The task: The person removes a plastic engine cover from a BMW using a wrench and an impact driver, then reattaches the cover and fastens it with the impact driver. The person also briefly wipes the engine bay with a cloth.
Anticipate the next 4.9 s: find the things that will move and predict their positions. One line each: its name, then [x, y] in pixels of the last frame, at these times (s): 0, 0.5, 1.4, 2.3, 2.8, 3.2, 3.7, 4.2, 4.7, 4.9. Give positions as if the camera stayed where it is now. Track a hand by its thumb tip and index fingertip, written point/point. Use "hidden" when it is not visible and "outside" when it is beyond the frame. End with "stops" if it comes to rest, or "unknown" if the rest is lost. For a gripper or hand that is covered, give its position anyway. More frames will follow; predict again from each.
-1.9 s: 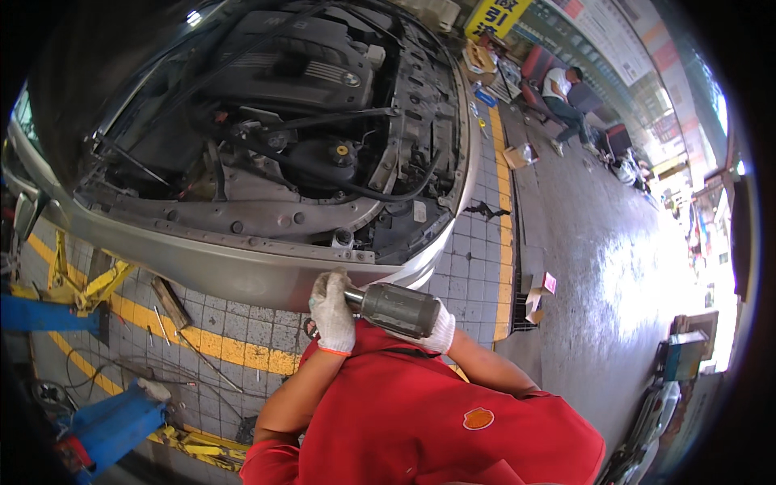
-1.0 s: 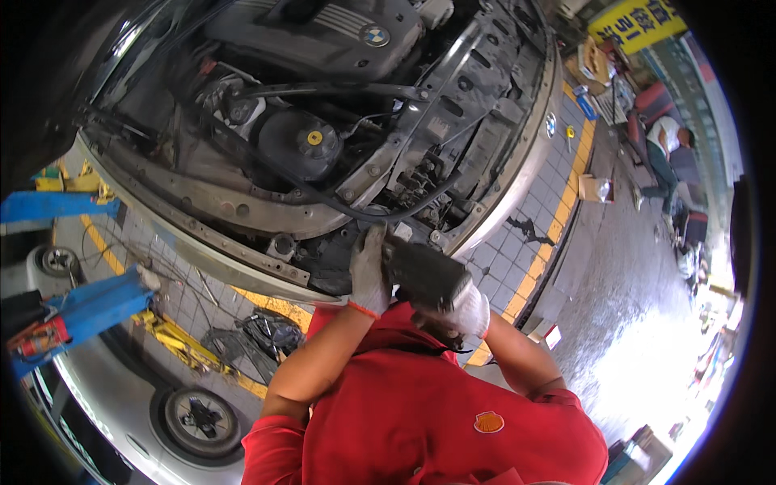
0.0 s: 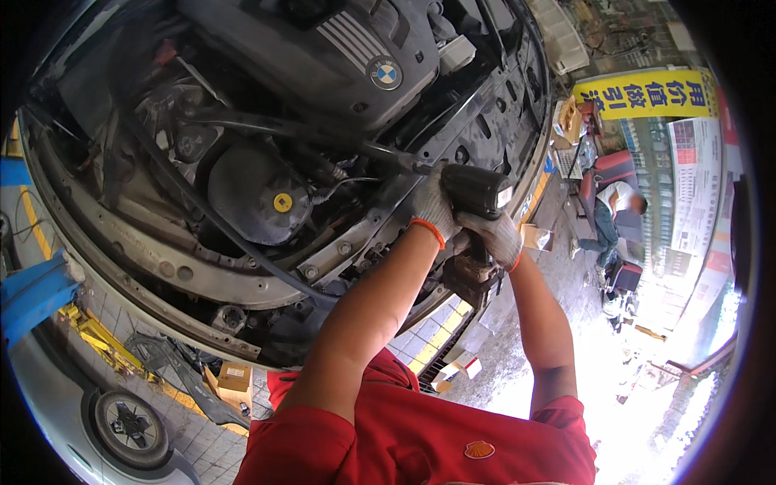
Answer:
cordless impact wrench: [475, 213] [477, 194] [484, 204] [304, 94] [263, 77] [275, 68] [260, 71] [264, 64] [272, 59] [290, 44]
left hand: [442, 162]/[460, 165] [433, 153]/[451, 149] [428, 152]/[452, 157] [205, 103]/[213, 93] [200, 103]/[189, 105] [208, 102]/[202, 93] [194, 102]/[193, 93] [201, 104]/[195, 94] [207, 102]/[199, 95] [205, 101]/[200, 89]
right hand: [463, 224]/[459, 203] [465, 208]/[457, 191] [472, 224]/[466, 208] [277, 94]/[265, 98] [214, 82]/[225, 94] [234, 75]/[238, 88] [226, 91]/[228, 92] [219, 80]/[231, 83] [219, 62]/[227, 72] [246, 41]/[249, 59]

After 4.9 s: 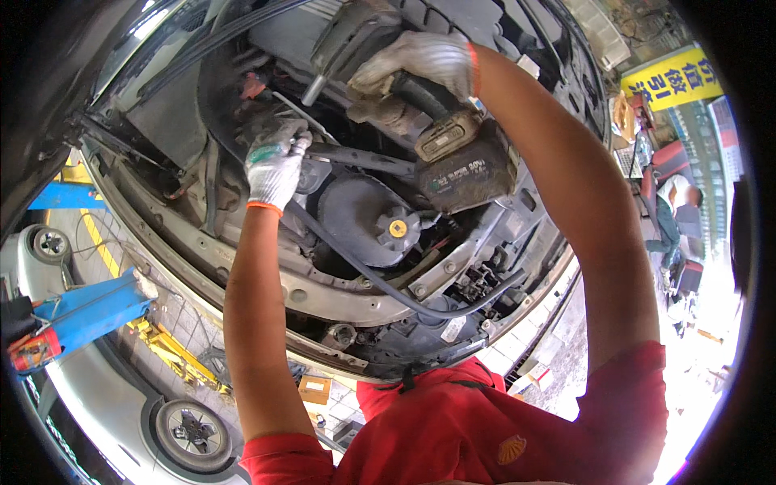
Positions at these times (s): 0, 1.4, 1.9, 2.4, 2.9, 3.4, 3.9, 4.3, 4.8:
cordless impact wrench: [406, 90] [551, 313] [546, 316] [551, 305] [526, 297] [517, 299] stops
left hand: [308, 135]/[298, 123] [287, 133]/[275, 125] [286, 131]/[271, 126] [287, 137]/[267, 132] [293, 133]/[273, 127] [297, 126]/[272, 120] [300, 127]/[277, 122] [296, 119]/[267, 126] [291, 128]/[273, 127]
right hand: [365, 85]/[367, 101] [540, 315]/[537, 297] [537, 318]/[531, 297] [544, 302]/[542, 289] [540, 280]/[530, 272] [528, 286]/[510, 289] [515, 308]/[514, 305] [517, 310]/[515, 305] [522, 310]/[517, 301]

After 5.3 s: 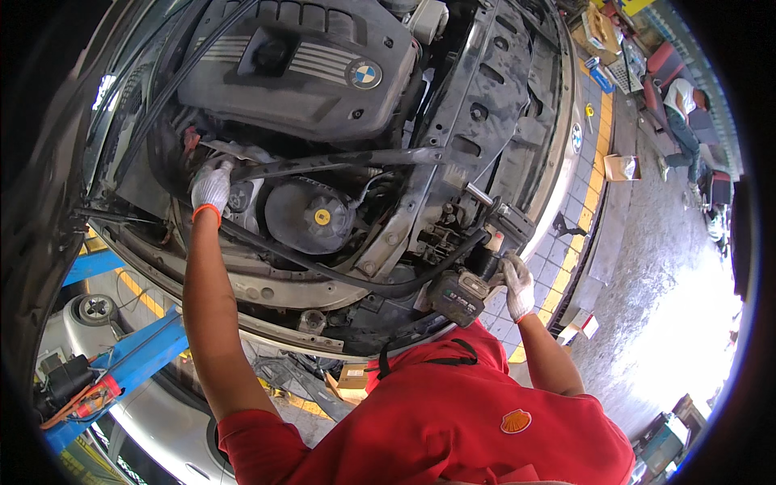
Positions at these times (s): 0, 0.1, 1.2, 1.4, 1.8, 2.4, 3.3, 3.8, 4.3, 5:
black metal strut brace: [337, 160] [337, 160] [337, 160] [337, 160] [337, 160] [337, 160] [314, 160] [310, 155] [311, 149] [317, 148]
left hand: [227, 156]/[221, 160] [228, 152]/[218, 159] [228, 158]/[223, 164] [227, 158]/[229, 164] [227, 160]/[227, 170] [231, 158]/[224, 162] [238, 169]/[231, 160] [233, 166]/[230, 163] [227, 157]/[224, 160] [225, 153]/[207, 153]
right hand: [505, 265]/[502, 259] [505, 265]/[500, 262] [505, 265]/[502, 259] [506, 265]/[503, 259] [507, 265]/[503, 262] [450, 185]/[447, 143] [422, 147]/[402, 122] [411, 144]/[395, 121] [403, 141]/[394, 116] [397, 134]/[394, 111]

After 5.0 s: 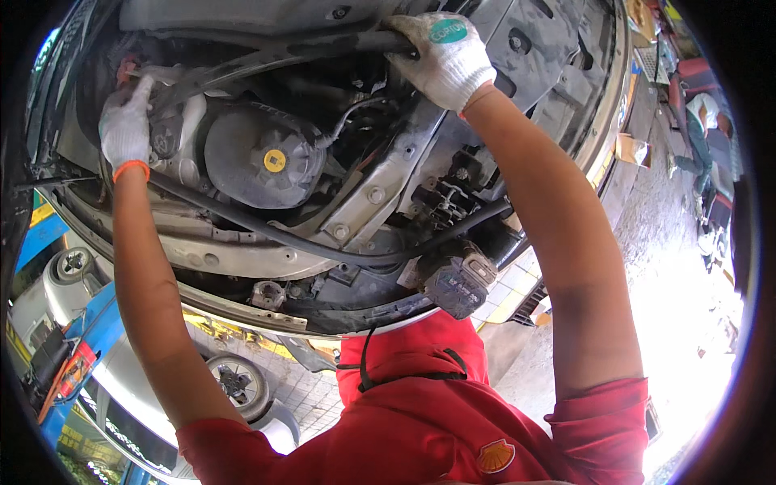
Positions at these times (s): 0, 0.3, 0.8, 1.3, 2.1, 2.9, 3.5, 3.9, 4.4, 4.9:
cordless impact wrench: [483, 255] [483, 255] [483, 255] [483, 255] [483, 255] [483, 255] [483, 255] [483, 255] [477, 205] [600, 329]
black metal strut brace: [279, 57] [272, 55] [262, 36] [240, 326] [85, 308] [69, 39] [85, 20] hidden hidden hidden
left hand: [161, 76]/[144, 79] [143, 157]/[116, 124] [291, 383]/[302, 375] [296, 381]/[315, 369] [146, 327]/[136, 309] [75, 71]/[67, 68] [80, 66]/[74, 63] [101, 188]/[82, 164] [263, 355]/[235, 334] [381, 340]/[369, 316]
right hand: [403, 48]/[401, 16] [401, 49]/[399, 17] [400, 70]/[413, 33] [317, 396]/[327, 358] [377, 130]/[384, 94] [381, 131]/[385, 95] [376, 126]/[380, 103] [364, 121]/[366, 102] [454, 210]/[468, 200] [579, 325]/[582, 304]

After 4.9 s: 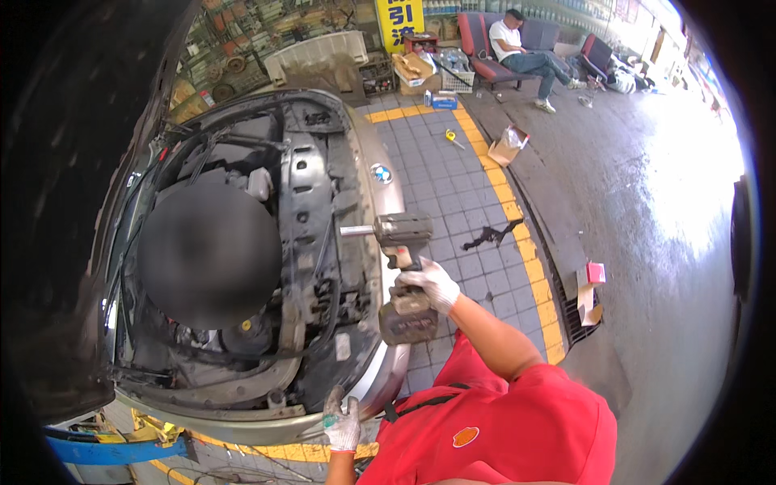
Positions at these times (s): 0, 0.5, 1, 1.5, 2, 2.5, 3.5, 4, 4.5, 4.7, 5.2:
cordless impact wrench: [406, 264] [537, 177] [485, 107] [365, 75] [296, 119] [285, 135] [286, 118] [226, 105] [213, 129] [209, 131] [207, 141]
left hand: [352, 400]/[339, 391] [456, 257]/[447, 251] [414, 173]/[407, 171] [343, 135]/[331, 135] [293, 162]/[275, 171] [288, 156]/[278, 160] [287, 152]/[281, 153] [281, 157]/[277, 159] [281, 156]/[276, 158] [278, 154]/[276, 156] [281, 154]/[284, 156]
right hand: [400, 279]/[396, 272] [537, 186]/[515, 179] [479, 118]/[469, 114] [369, 86]/[358, 88] [304, 127]/[299, 133] [296, 134]/[294, 141] [293, 126]/[290, 131] [229, 111]/[226, 116] [216, 135]/[219, 136] [212, 138]/[214, 138] [206, 144]/[208, 145]

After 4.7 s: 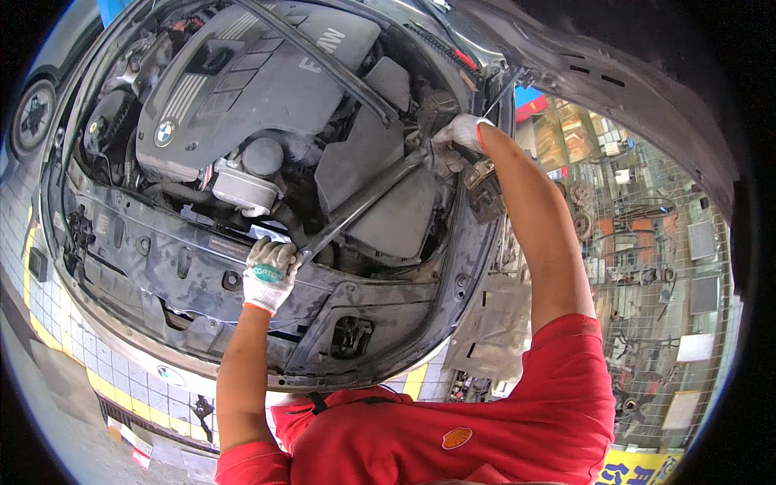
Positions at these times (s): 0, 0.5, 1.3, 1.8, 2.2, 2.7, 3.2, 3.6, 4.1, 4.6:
cordless impact wrench: [451, 141] [445, 134] [433, 136] [436, 129] [450, 128] [503, 175] [493, 137] [478, 124] [483, 130] [483, 130]
right hand: [434, 140]/[440, 146] [443, 132]/[443, 135] [426, 132]/[429, 139] [426, 131]/[430, 139] [434, 125]/[435, 131] [491, 183]/[499, 178] [480, 139]/[498, 142] [470, 129]/[489, 124] [414, 132]/[414, 134] [417, 146]/[417, 143]

